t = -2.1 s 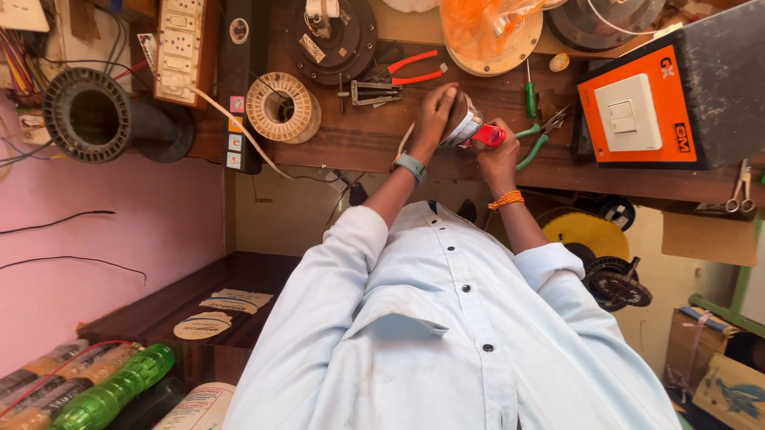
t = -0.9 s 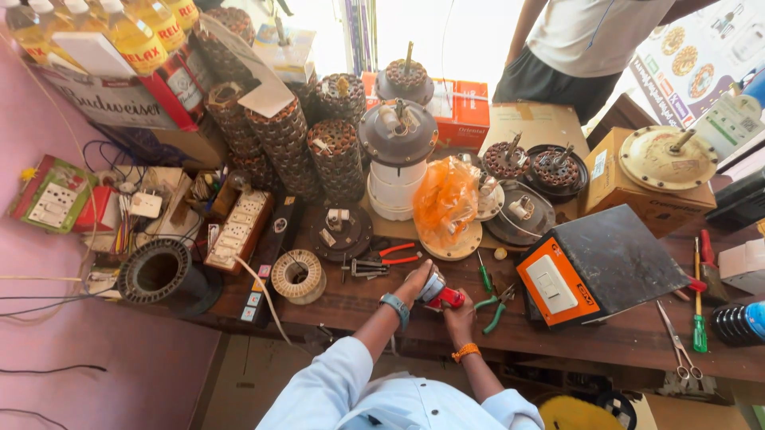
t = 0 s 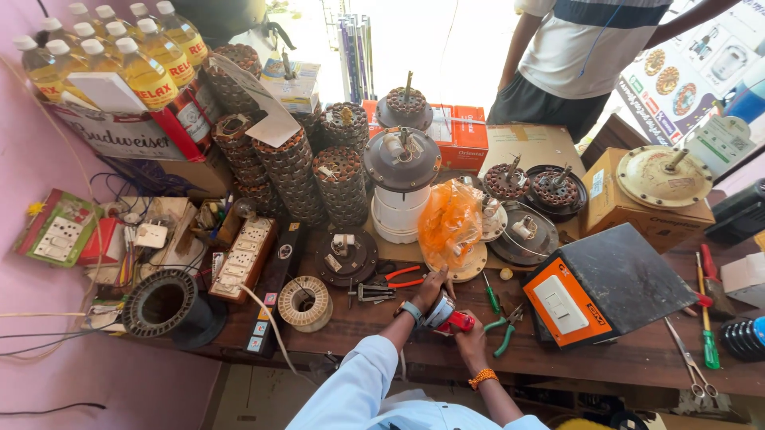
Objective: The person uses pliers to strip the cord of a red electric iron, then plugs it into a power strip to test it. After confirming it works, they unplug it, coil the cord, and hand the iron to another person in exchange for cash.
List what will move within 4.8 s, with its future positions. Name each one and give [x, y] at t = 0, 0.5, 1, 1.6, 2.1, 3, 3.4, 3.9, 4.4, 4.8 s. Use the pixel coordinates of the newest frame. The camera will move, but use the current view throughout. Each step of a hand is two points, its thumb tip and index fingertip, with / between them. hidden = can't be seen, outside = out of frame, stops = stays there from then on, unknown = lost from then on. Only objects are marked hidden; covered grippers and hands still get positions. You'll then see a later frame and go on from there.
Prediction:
white power cord with plug: [273, 325] [273, 325] [273, 325] [273, 325] [273, 325] [273, 325] [273, 325] [273, 325] [273, 325] [283, 314]
left hand: [450, 260]/[458, 292] [445, 256]/[448, 287] [440, 268]/[452, 286] [444, 277]/[464, 286] [456, 275]/[472, 277] [459, 271]/[477, 270] [437, 271]/[454, 260] [260, 302]/[251, 301] [264, 292]/[227, 289] [271, 291]/[240, 293]
right hand: [451, 319]/[454, 312] [451, 331]/[456, 314] [455, 328]/[458, 315] [454, 328]/[460, 308] [454, 327]/[459, 309] [459, 329]/[468, 311] [468, 331]/[473, 317] [472, 286]/[470, 274] [258, 268]/[224, 257] [239, 280]/[241, 268]

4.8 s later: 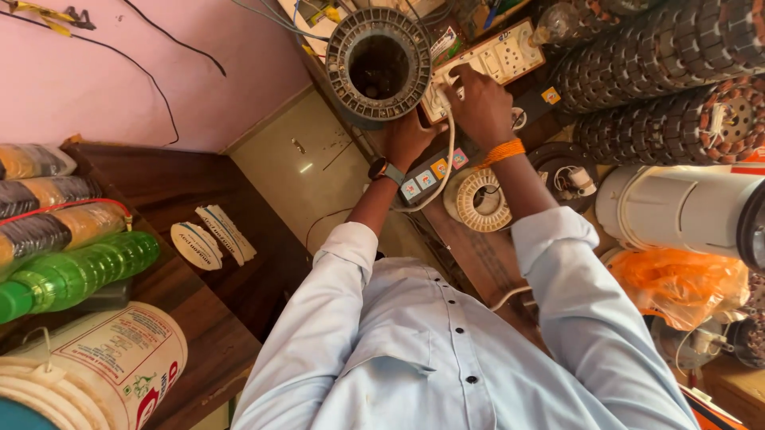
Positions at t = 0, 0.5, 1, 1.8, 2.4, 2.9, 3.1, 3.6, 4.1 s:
white power cord with plug: [447, 170] [451, 176] [449, 174] [452, 173] [540, 337] [490, 409] [452, 372] [442, 358] [437, 334]
left hand: [450, 123]/[421, 88] [455, 120]/[437, 92] [460, 123]/[436, 94] [462, 118]/[440, 90] [437, 292]/[453, 282] [447, 342]/[445, 332] [486, 400]/[499, 379] [429, 376]/[434, 348] [367, 410]/[368, 419]
right hand: [445, 90]/[456, 74] [432, 96]/[453, 60] [434, 93]/[454, 76] [442, 92]/[461, 73] [731, 327]/[742, 316] unknown

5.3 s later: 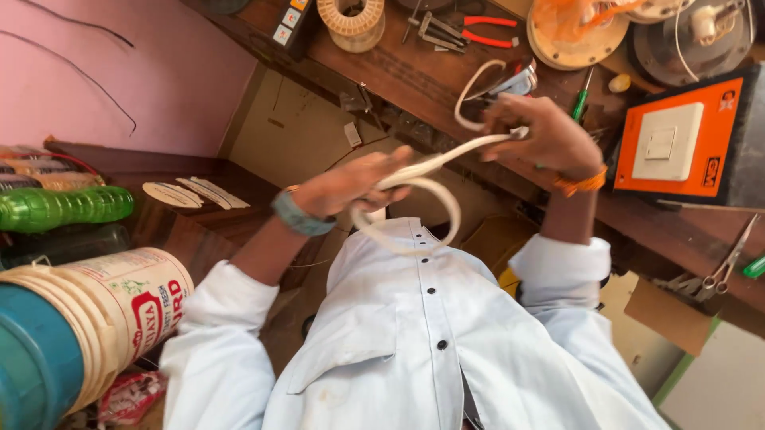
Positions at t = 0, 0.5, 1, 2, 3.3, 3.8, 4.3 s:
white power cord with plug: [418, 191] [430, 111] [466, 150] [491, 170] [438, 82] [465, 58] [636, 76]
left hand: [402, 158]/[393, 196] [385, 75]/[396, 98] [450, 175]/[460, 157] [464, 151]/[465, 140] [443, 82]/[451, 73] [441, 65]/[442, 52] [568, 39]/outside
right hand: [486, 155]/[488, 131] [447, 125]/[444, 99] [483, 138]/[498, 106] [520, 169]/[514, 167] [474, 118]/[488, 104] [490, 52]/[492, 6] [697, 67]/[739, 43]

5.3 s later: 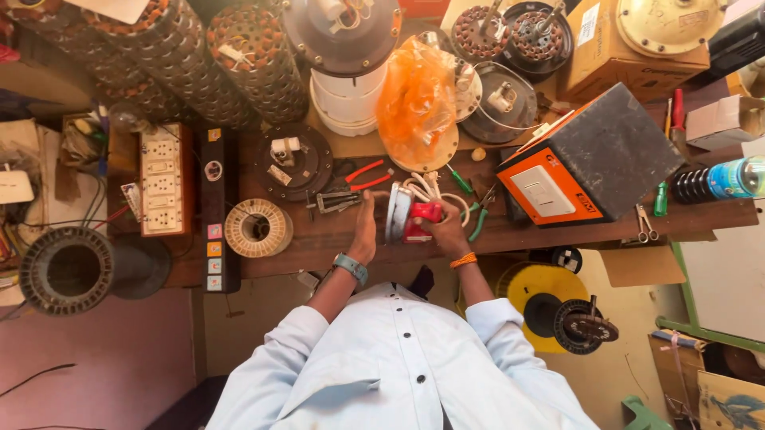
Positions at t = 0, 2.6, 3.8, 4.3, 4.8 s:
red electric iron: [409, 214] hidden outside stops
white power cord with plug: [435, 195] hidden outside outside outside
orange plastic bag: [417, 102] [417, 102] hidden outside hidden
left hand: [367, 193]/[389, 197] [335, 240]/[345, 238] unknown

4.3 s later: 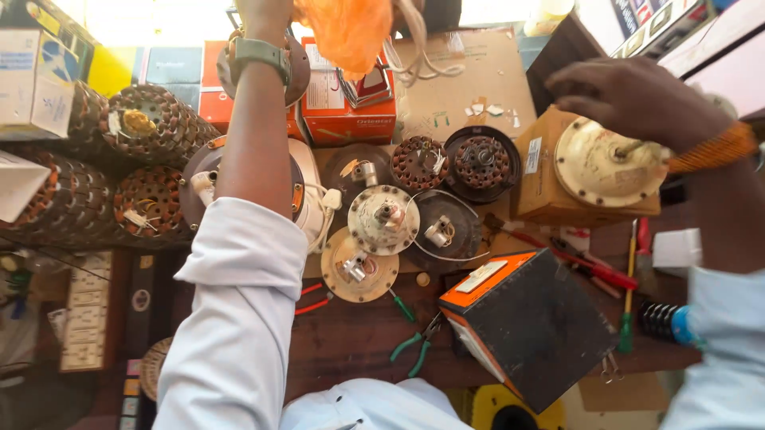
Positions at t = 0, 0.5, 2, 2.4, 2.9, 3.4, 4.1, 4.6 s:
orange plastic bag: [349, 30] hidden hidden hidden hidden [368, 180] stops
purple banknote: hidden hidden hidden [427, 189] [396, 193] [378, 389] [380, 414] outside
right hand: [562, 107]/[552, 84] [726, 396]/[718, 377] outside/[514, 429] [434, 163]/[420, 161] [387, 197]/[389, 181] [384, 388]/[384, 385] [382, 411]/[380, 392] [344, 428]/[344, 415]

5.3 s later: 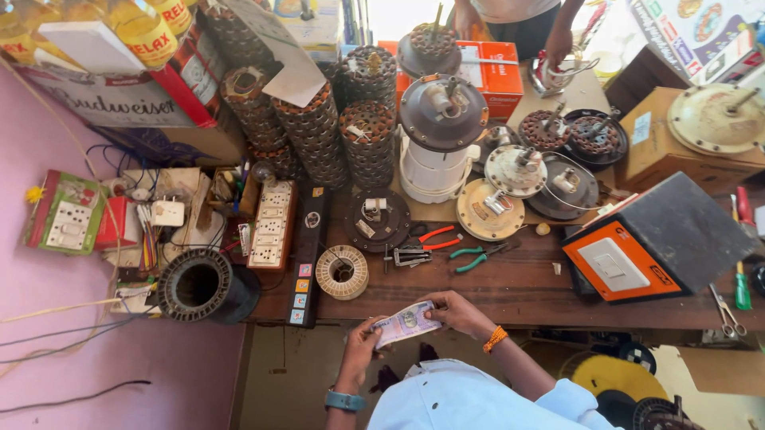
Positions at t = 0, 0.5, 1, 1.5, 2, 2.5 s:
purple banknote: [406, 324] [421, 317] [453, 318] [467, 375] [359, 354] hidden
wooden drawer: hidden hidden [292, 333] [305, 332] [277, 348] [259, 346]
left hand: [382, 331]/[387, 321] [362, 362]/[364, 360] [290, 337]/[286, 329] [307, 347]/[304, 333] [296, 392]/[287, 370] [278, 370]/[258, 347]
right hand: [425, 315]/[417, 308] [446, 299]/[440, 301] [476, 331]/[472, 329] [488, 395]/[485, 389] [379, 353]/[375, 352] [378, 371]/[378, 381]

